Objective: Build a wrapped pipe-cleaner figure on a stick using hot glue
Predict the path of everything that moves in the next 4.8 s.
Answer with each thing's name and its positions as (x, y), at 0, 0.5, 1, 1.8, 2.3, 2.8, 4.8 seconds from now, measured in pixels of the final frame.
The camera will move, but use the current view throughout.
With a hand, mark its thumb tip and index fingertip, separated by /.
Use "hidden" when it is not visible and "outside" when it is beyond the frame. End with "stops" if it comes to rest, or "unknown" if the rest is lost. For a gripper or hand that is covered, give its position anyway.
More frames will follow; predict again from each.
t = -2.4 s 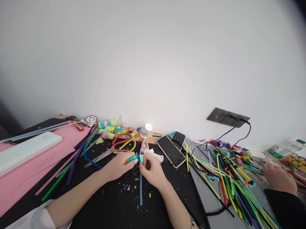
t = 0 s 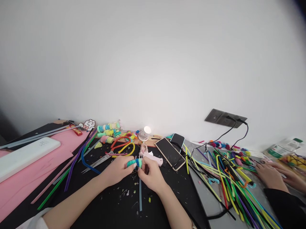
teal and blue wrapped pipe-cleaner figure: (135, 163) (136, 163) (136, 161) (136, 157) (127, 149) (125, 148) (125, 146)
left hand: (136, 163)/(128, 168) (134, 160)/(131, 168) (134, 154)/(134, 158) (133, 152)/(132, 154) (125, 145)/(127, 143) (124, 144)/(126, 141) (121, 141)/(123, 141)
right hand: (140, 170)/(145, 171) (139, 170)/(144, 171) (141, 166)/(144, 169) (141, 163)/(141, 155) (153, 165)/(151, 152) (144, 160)/(142, 156) (149, 163)/(148, 153)

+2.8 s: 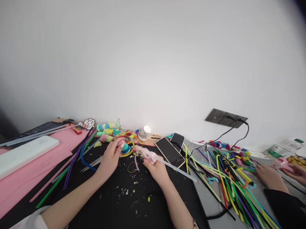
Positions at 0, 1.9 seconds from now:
right hand: (143, 159)/(141, 156) (149, 162)/(147, 153)

